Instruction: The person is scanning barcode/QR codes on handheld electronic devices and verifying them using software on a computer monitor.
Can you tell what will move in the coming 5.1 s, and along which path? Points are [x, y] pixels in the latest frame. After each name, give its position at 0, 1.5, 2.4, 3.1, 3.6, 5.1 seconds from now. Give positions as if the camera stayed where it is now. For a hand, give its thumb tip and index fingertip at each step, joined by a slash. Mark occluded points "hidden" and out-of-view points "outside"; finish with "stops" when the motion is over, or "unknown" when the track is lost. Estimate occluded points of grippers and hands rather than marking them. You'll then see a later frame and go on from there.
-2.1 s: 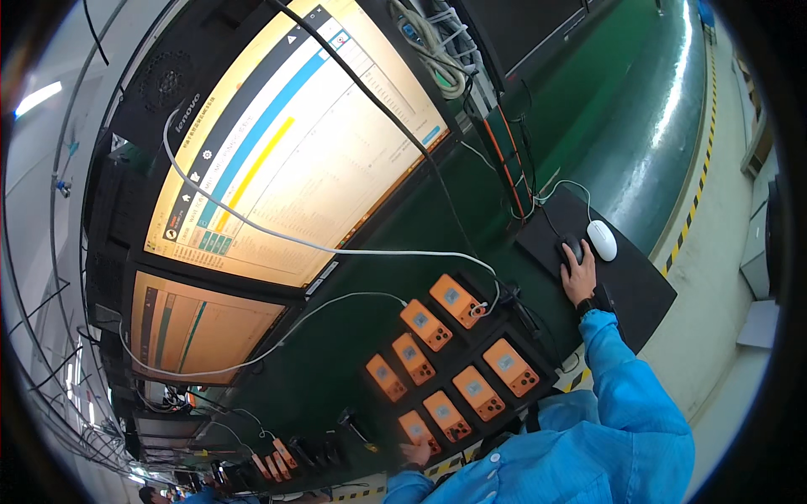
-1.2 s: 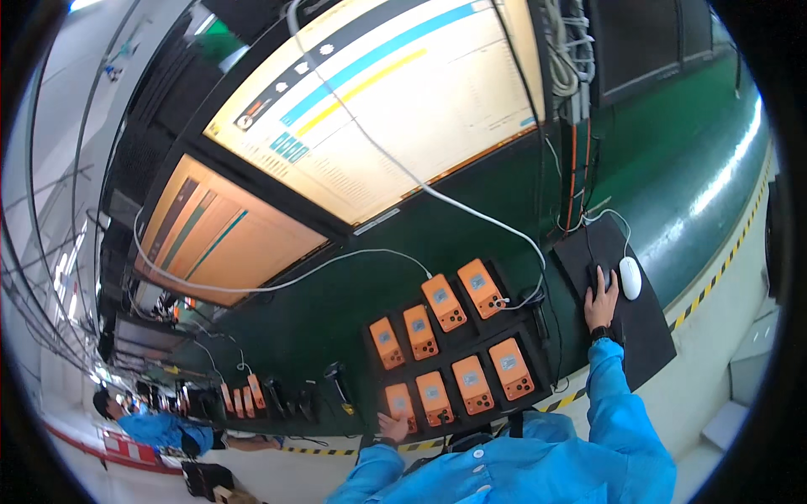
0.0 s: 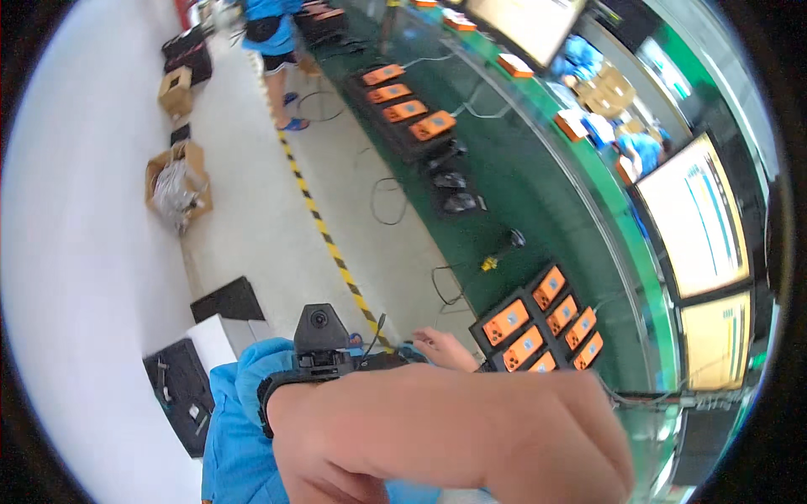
black barcode scanner: [444, 155] [444, 155] [461, 150] [425, 114] [424, 116] [458, 155]
white charging cable: [485, 113] [485, 113] [517, 136] [487, 99] [486, 96] [501, 95]
right hand: [418, 344]/[416, 334] [461, 136]/[473, 142] [455, 160]/[463, 167] [415, 125]/[424, 130] [418, 128]/[422, 130] [440, 120]/[442, 123]

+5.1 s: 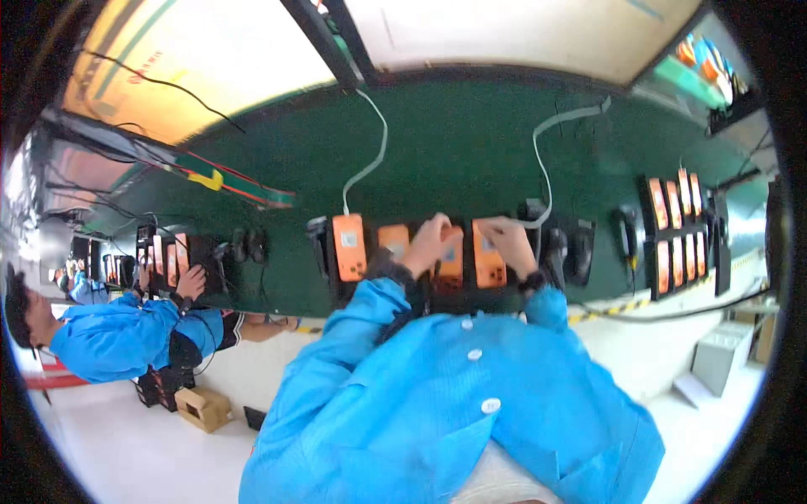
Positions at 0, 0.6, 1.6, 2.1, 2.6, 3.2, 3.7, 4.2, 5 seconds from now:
black barcode scanner with white label: [318, 242] [318, 242] [318, 242] [318, 242] [327, 237] [334, 259] [382, 271] [385, 276] [325, 247]
orange smartphone: [449, 253] [446, 271] [445, 261] [442, 228] stops
orange smartphone: [349, 247] [349, 247] [349, 247] [349, 247] [353, 265] stops
white charging cable: [537, 145] [526, 182] [518, 158] stops
white charging cable: [381, 151] [381, 151] [381, 151] [381, 151] [389, 166] [418, 155] [418, 160] [414, 158] [414, 169]
left hand: [459, 234]/[448, 227] [451, 267]/[447, 256] [403, 265]/[401, 261] [329, 269]/[332, 267] [339, 246]/[337, 246] [344, 273]/[339, 263] [392, 284]/[388, 283] [397, 287]/[392, 293] [334, 254]/[323, 248]
right hand: [485, 229]/[483, 224] [449, 247]/[446, 245] [449, 252]/[450, 226] [369, 222]/[384, 207] [361, 228]/[370, 229] [413, 250]/[423, 232] [407, 250]/[415, 228] [405, 251]/[411, 227] [400, 268]/[407, 241]

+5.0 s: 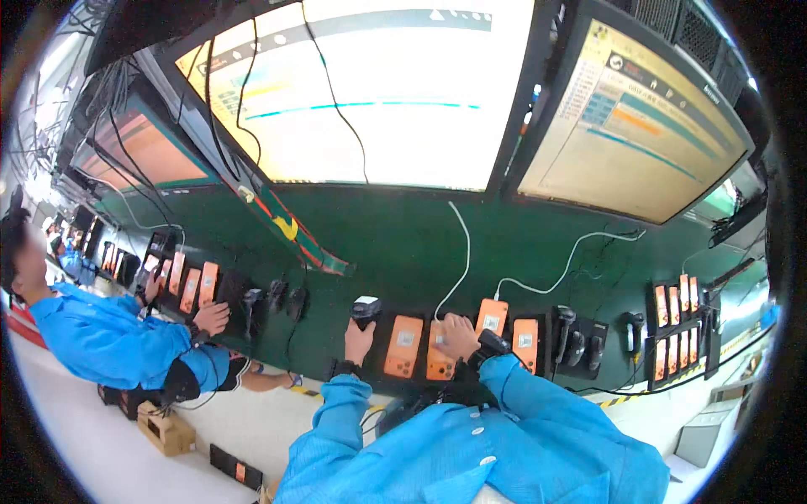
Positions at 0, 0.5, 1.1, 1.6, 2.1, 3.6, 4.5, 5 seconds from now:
orange smartphone: [441, 352] [443, 343] [449, 357] [445, 356] [447, 325] hidden hidden hidden
white charging cable: [467, 258] [494, 244] [502, 255] [504, 256] [464, 230] hidden hidden hidden
left hand: [374, 322]/[361, 314] [426, 326]/[416, 307] [446, 354]/[448, 344] [445, 353]/[447, 344] [428, 291]/[426, 286] [660, 336]/[660, 330] [655, 360]/[642, 352] unknown
right hand: [435, 346]/[445, 322] [450, 324]/[450, 321] [459, 336]/[456, 333] [454, 344]/[453, 338] [504, 405]/[499, 409] [690, 386]/[686, 386] [703, 320]/[709, 309] [703, 320]/[709, 310]

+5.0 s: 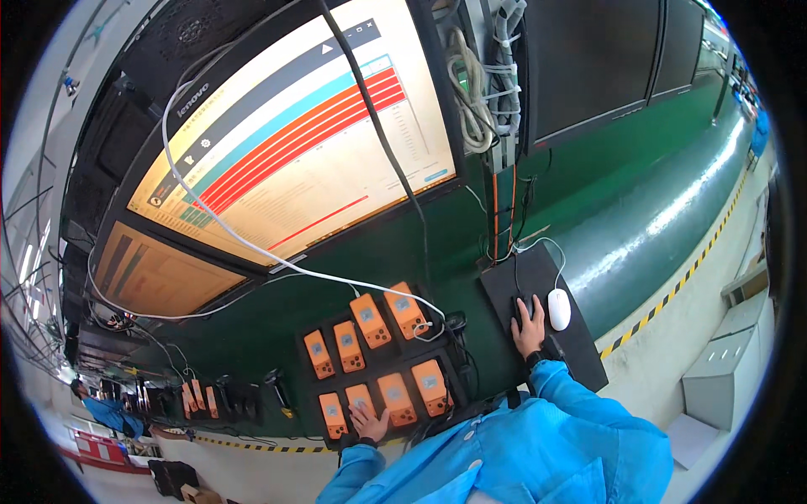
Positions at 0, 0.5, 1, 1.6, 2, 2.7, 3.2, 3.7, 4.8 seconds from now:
black computer mouse: [523, 307] [523, 309] [520, 310] [520, 313] [521, 313] [523, 310] [524, 308] [521, 311] [503, 325]

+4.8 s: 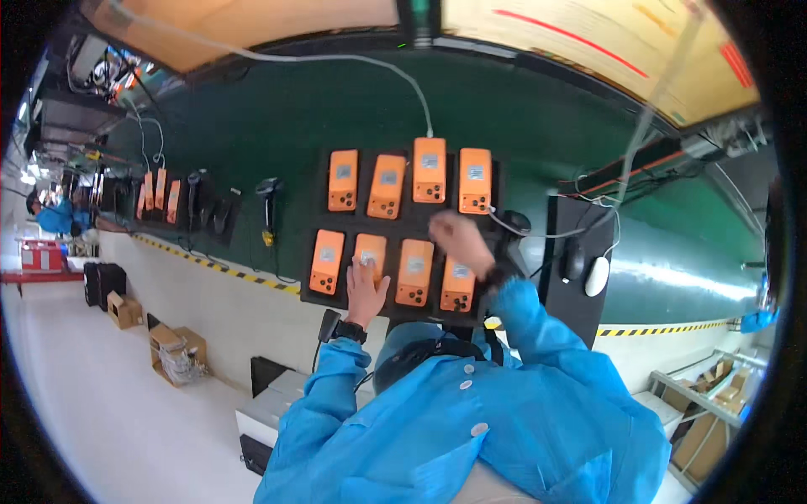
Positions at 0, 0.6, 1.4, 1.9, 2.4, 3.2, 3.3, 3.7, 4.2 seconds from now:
black barcode scanner with yellow tape: [269, 205] [269, 205] [296, 264] [318, 279] [320, 269] [283, 228] stops
orange smartphone: [327, 261] [327, 261] [327, 261] [327, 261] [327, 261] [327, 261] [331, 247] [335, 247] [329, 256]
orange smartphone: [429, 170] [441, 184] [431, 182] stops
white charging cable: [309, 58] [413, 83] [291, 142] [282, 164] [289, 173] [348, 127] [355, 124] [391, 136] [345, 157]
left hand: [385, 281]/[367, 262] [289, 224]/[270, 216] [307, 280]/[304, 273] [324, 295]/[318, 285] [330, 283]/[326, 275] [317, 238]/[303, 223] [344, 250]/[326, 231] [353, 255]/[323, 231] [347, 263]/[317, 246]
right hand: [436, 231]/[438, 225] [446, 141]/[452, 148] [331, 208]/[334, 200] [340, 248]/[340, 217] [342, 245]/[339, 218] [352, 242]/[352, 232] [361, 242]/[365, 236] [379, 247]/[386, 244] [335, 240]/[338, 237]

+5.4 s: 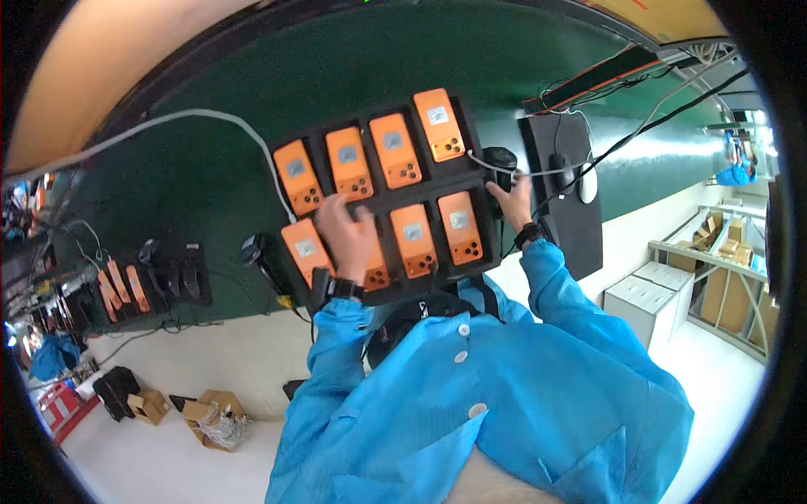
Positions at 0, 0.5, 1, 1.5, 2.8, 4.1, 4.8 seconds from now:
black barcode scanner: [501, 170] [508, 150] [454, 136] [496, 138] [496, 138] [496, 138] hidden
orange smartphone: [439, 123] [439, 123] [439, 123] [436, 128] [469, 165] [446, 125] [446, 125]
white charging cable: [605, 154] [605, 154] [605, 154] [605, 154] [609, 160] [617, 120] hidden
left hand: [362, 209]/[345, 197] [437, 121]/[404, 98] [436, 116]/[410, 98] [432, 117]/[416, 99] [478, 166]/[474, 159] [561, 328]/[568, 316] outside
right hand: [495, 182]/[517, 171] [501, 160]/[503, 163] [452, 150]/[458, 156] [487, 157]/[486, 135] [481, 164]/[477, 155] [502, 290]/[493, 278] [325, 429]/[322, 420]

